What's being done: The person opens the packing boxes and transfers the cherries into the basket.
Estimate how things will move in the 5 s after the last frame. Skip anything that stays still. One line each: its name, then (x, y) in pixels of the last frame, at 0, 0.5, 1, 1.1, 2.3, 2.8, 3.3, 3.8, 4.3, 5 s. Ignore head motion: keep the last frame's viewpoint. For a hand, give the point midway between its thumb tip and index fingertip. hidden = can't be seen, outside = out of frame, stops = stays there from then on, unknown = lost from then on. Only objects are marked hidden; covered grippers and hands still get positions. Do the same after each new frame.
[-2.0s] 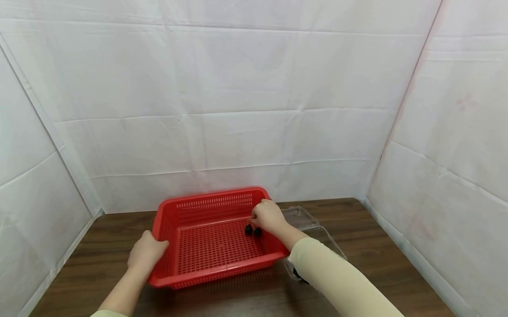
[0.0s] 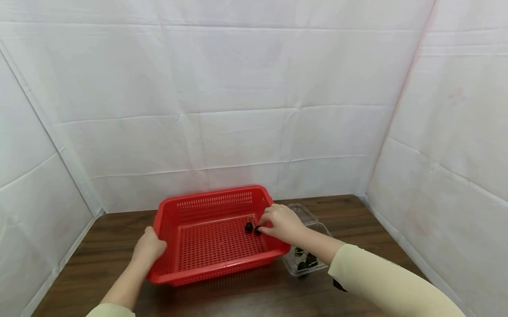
pair of dark cherries: (305, 254) (305, 254) (305, 254) (305, 254) (301, 251) (300, 252) (304, 255) (303, 247) (302, 238) (299, 224)
right hand: (262, 226) (275, 227) (287, 227) (292, 229) (302, 249) (302, 251) (309, 245) (306, 236) (306, 229) (302, 213)

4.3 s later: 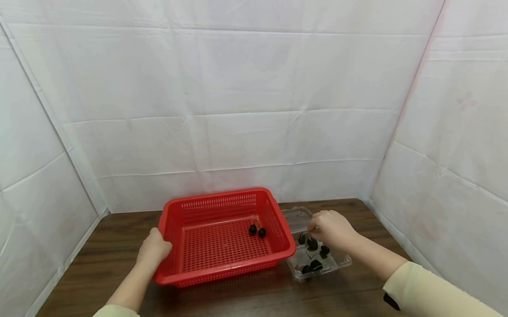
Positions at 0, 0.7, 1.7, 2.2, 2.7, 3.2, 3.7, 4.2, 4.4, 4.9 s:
pair of dark cherries: (307, 240) (304, 226) (282, 220) (271, 222) (267, 226) (264, 229) (261, 233) (260, 236) stops
right hand: (311, 232) (306, 216) (284, 211) (274, 213) (267, 218) (265, 219) (261, 223) (261, 227) stops

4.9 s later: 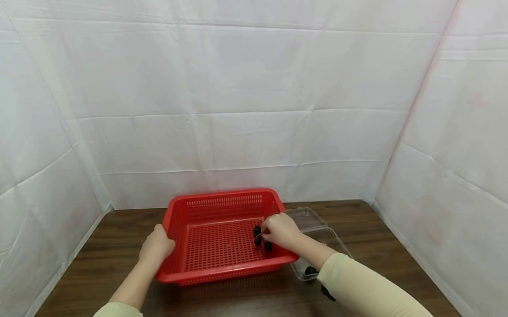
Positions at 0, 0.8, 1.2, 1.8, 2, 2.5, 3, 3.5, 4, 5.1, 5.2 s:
right hand: (264, 233) (267, 232) (267, 233) (267, 233) (266, 232) (263, 225) (263, 223) (280, 224) (299, 227) (318, 245) (319, 245)

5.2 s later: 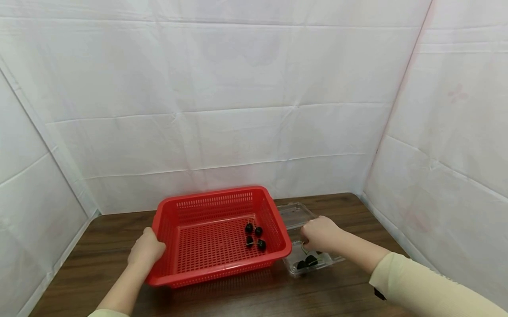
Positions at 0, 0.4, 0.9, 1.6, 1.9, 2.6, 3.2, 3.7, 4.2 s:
pair of dark cherries: (306, 262) (306, 262) (306, 262) (306, 262) (307, 260) (310, 252) (302, 240) (293, 232) (278, 222)
right hand: (310, 240) (313, 245) (316, 250) (316, 249) (317, 242) (316, 230) (313, 221) (308, 216) (298, 209)

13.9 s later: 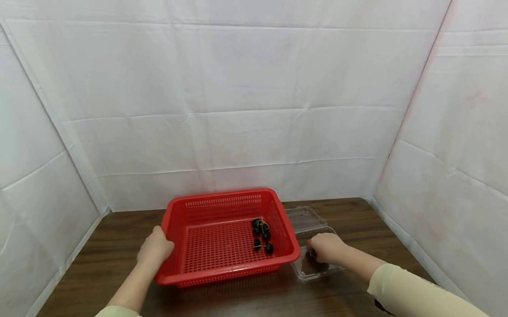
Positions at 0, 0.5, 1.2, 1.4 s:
right hand: (316, 251) (315, 250) (316, 242) (314, 238)

